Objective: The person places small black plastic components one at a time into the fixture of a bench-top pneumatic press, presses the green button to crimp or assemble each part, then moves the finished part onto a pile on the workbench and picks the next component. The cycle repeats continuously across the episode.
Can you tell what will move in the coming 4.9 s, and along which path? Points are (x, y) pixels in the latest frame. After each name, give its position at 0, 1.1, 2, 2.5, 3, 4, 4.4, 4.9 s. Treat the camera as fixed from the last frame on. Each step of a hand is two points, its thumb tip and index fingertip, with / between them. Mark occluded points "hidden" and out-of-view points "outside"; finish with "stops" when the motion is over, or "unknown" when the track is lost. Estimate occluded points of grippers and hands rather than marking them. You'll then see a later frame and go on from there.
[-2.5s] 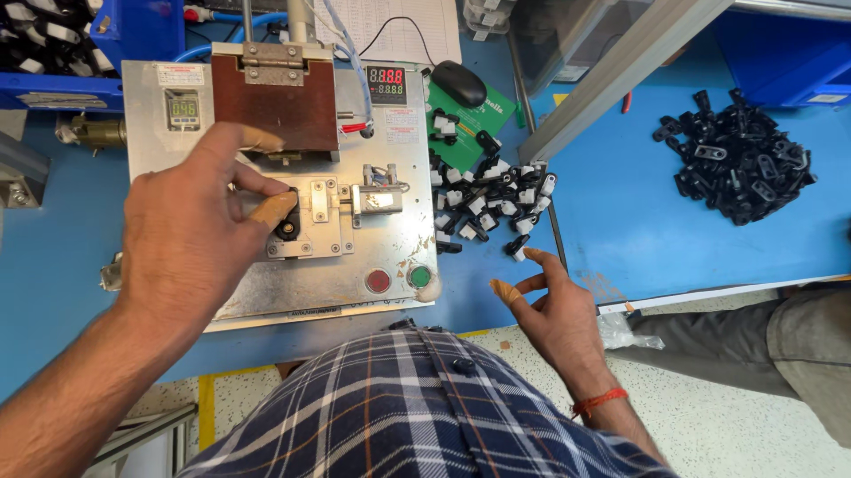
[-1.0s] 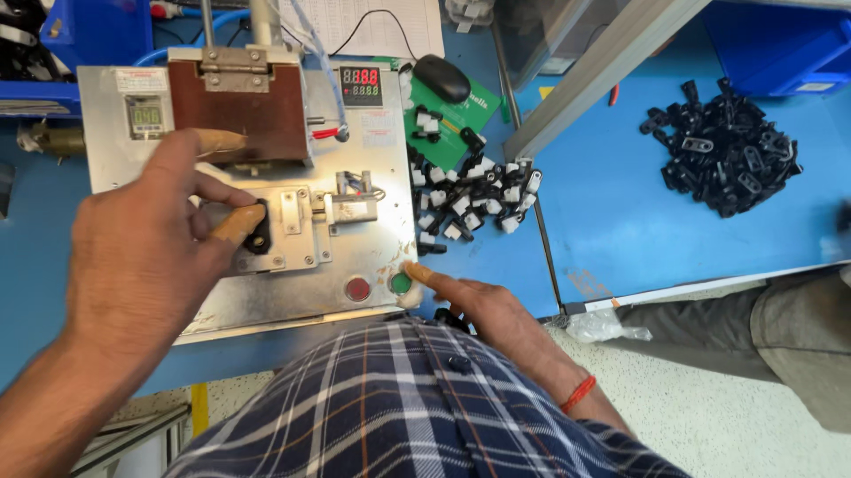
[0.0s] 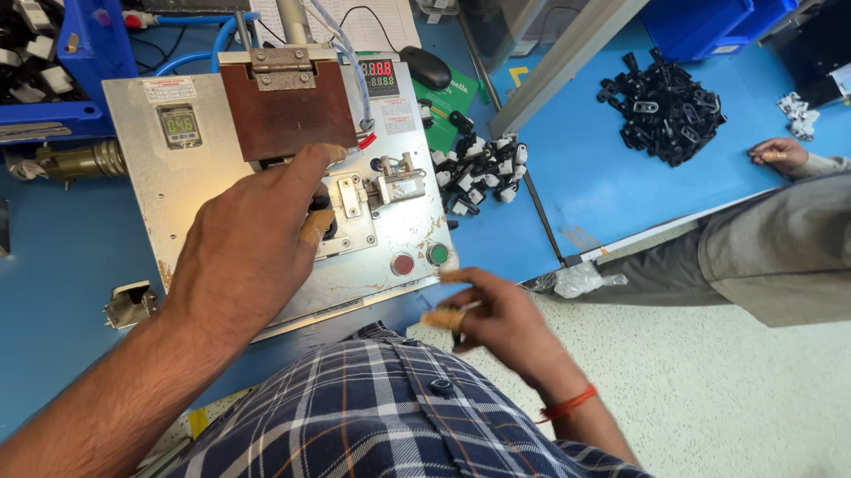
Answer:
black and white plastic component: (452, 325) (333, 216) (329, 209) stops
black and white plastic component: hidden hidden hidden hidden hidden (519, 185) (519, 185) (517, 205)
left hand: (326, 219)/(329, 161) (58, 39)/outside outside (284, 240)/(279, 195) (327, 191)/(332, 168) (340, 192)/(308, 155) (345, 190)/(315, 146) (340, 189)/(309, 154)
right hand: (435, 319)/(441, 273) (322, 209)/(327, 185) (403, 286)/(435, 242) (411, 311)/(437, 244) (433, 326)/(446, 244) (508, 225)/(517, 209) (520, 198)/(519, 180) (511, 216)/(514, 193)

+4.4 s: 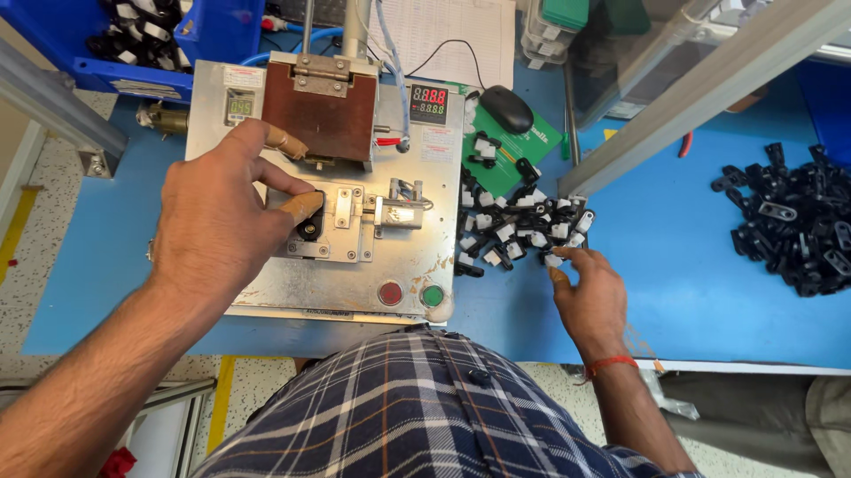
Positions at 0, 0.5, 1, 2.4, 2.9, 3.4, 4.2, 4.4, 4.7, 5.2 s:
black and white plastic component: (310, 220) (310, 220) (310, 220) (293, 226) (132, 185) hidden hidden hidden hidden hidden
black and white plastic component: (553, 258) (546, 279) (487, 313) (344, 304) (303, 218) (310, 217) stops
left hand: (312, 204)/(294, 154) (310, 202)/(288, 161) (311, 226)/(291, 193) (280, 181)/(271, 154) (87, 170)/(59, 122) (44, 26)/outside (291, 214)/(300, 181) (293, 212)/(303, 181) (300, 207)/(307, 178) (304, 205)/(294, 160)
right hand: (553, 273)/(559, 252) (540, 288)/(550, 265) (475, 312)/(500, 284) (323, 290)/(356, 283) (261, 198)/(282, 184) (310, 233)/(353, 216) (381, 368)/(430, 292) (389, 366)/(431, 290) (419, 361)/(435, 285) (462, 312)/(490, 260)

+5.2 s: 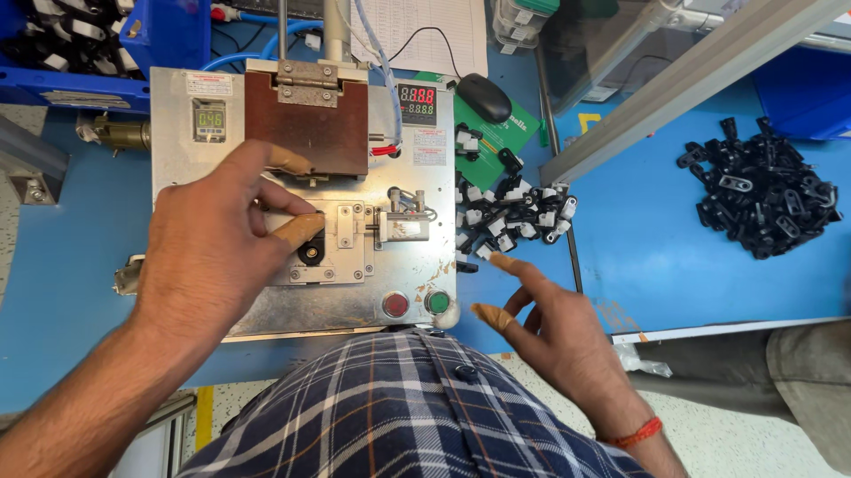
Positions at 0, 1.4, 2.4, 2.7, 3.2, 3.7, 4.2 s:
black and white plastic component: (311, 243) (311, 243) (311, 243) (311, 243) (301, 246) (98, 254) hidden
black and white plastic component: hidden (545, 197) (436, 365) (395, 371) (385, 348) (309, 239) (309, 241)
left hand: (309, 229)/(292, 181) (321, 227)/(294, 177) (271, 268)/(259, 218) (292, 249)/(284, 197) (290, 218)/(292, 184) (76, 269)/(44, 213) outside
right hand: (477, 319)/(496, 262) (533, 208)/(549, 181) (426, 361)/(442, 315) (398, 379)/(393, 360) (374, 340)/(395, 320) (266, 226)/(285, 210) (317, 229)/(350, 220)

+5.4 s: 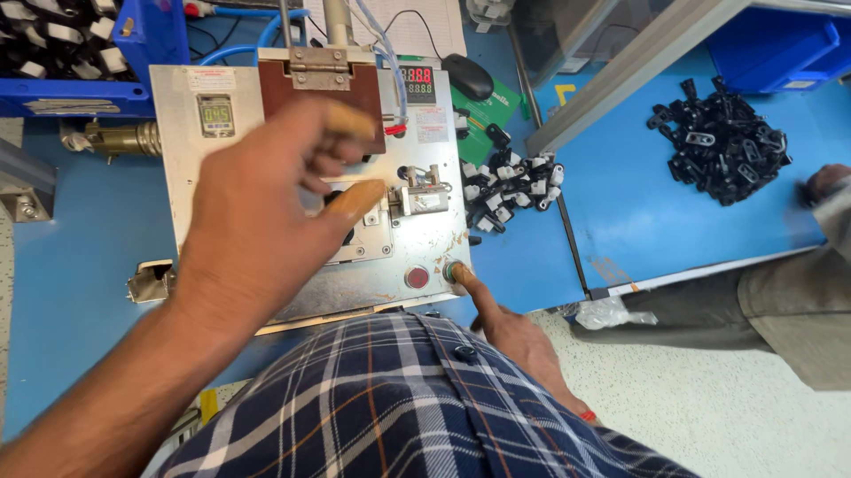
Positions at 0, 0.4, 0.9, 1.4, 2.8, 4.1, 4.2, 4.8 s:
black and white plastic component: (342, 222) (342, 222) (342, 222) (342, 222) (342, 222) (9, 59) hidden hidden
black and white plastic component: (475, 240) (475, 240) (473, 232) (500, 235) (432, 310) (351, 213) stops
left hand: (383, 186)/(360, 134) (347, 203)/(347, 171) (348, 200)/(344, 158) (350, 199)/(340, 159) (345, 219)/(335, 176) (36, 146)/outside outside (318, 229)/(310, 184)
right hand: (457, 340)/(464, 269) (479, 291)/(485, 256) (477, 257)/(471, 226) (504, 246)/(500, 221) (449, 303)/(436, 291) (306, 200)/(331, 180) (333, 207)/(358, 191) (417, 338)/(457, 272)

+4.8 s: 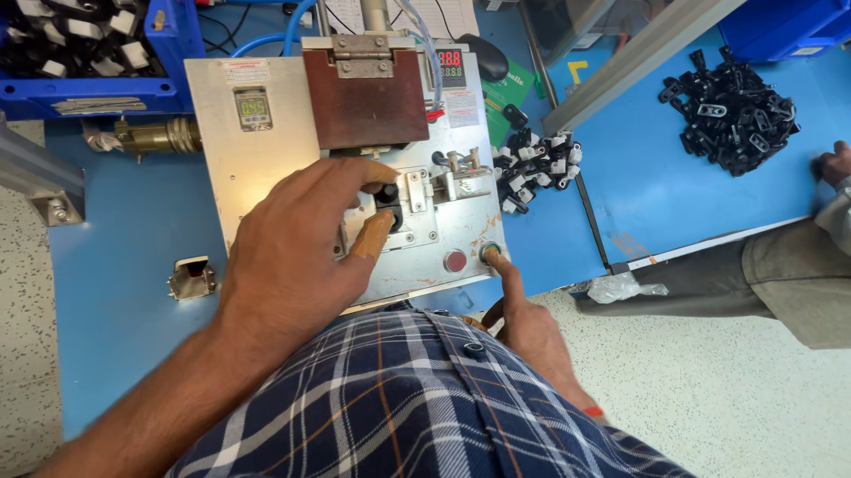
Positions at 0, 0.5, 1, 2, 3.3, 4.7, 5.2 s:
black and white plastic component: hidden hidden hidden (528, 198) (524, 294) (408, 217) (389, 204)
left hand: (382, 222)/(373, 176) (413, 202)/(411, 177) (400, 194)/(386, 151) (398, 197)/(384, 129) (413, 200)/(399, 167) (248, 68)/(245, 41) (159, 230)/(129, 175)
right hand: (461, 323)/(495, 256) (489, 319)/(499, 247) (507, 302)/(509, 238) (520, 207)/(531, 166) (511, 310)/(515, 244) (403, 209)/(423, 195) (368, 195)/(381, 177)

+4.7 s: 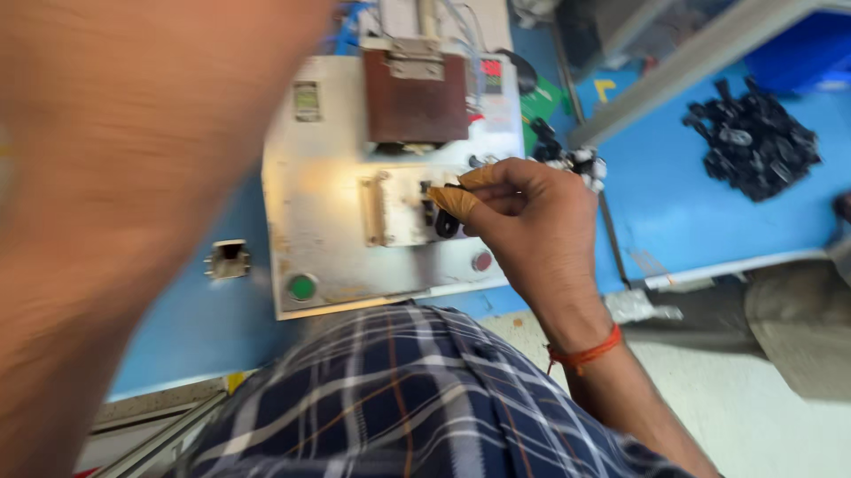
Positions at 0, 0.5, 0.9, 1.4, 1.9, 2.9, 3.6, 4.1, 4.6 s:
black and white plastic component: (445, 212) (426, 200) stops
left hand: (339, 61)/(343, 37) (225, 204)/(205, 152) unknown
right hand: (447, 201)/(464, 191) (413, 187)/(426, 172) (460, 240)/(481, 213) (460, 275)/(496, 227) (430, 193)/(472, 91) (494, 267)/(532, 221) (516, 320)/(527, 255) (550, 305)/(532, 254) (570, 248)/(580, 216)

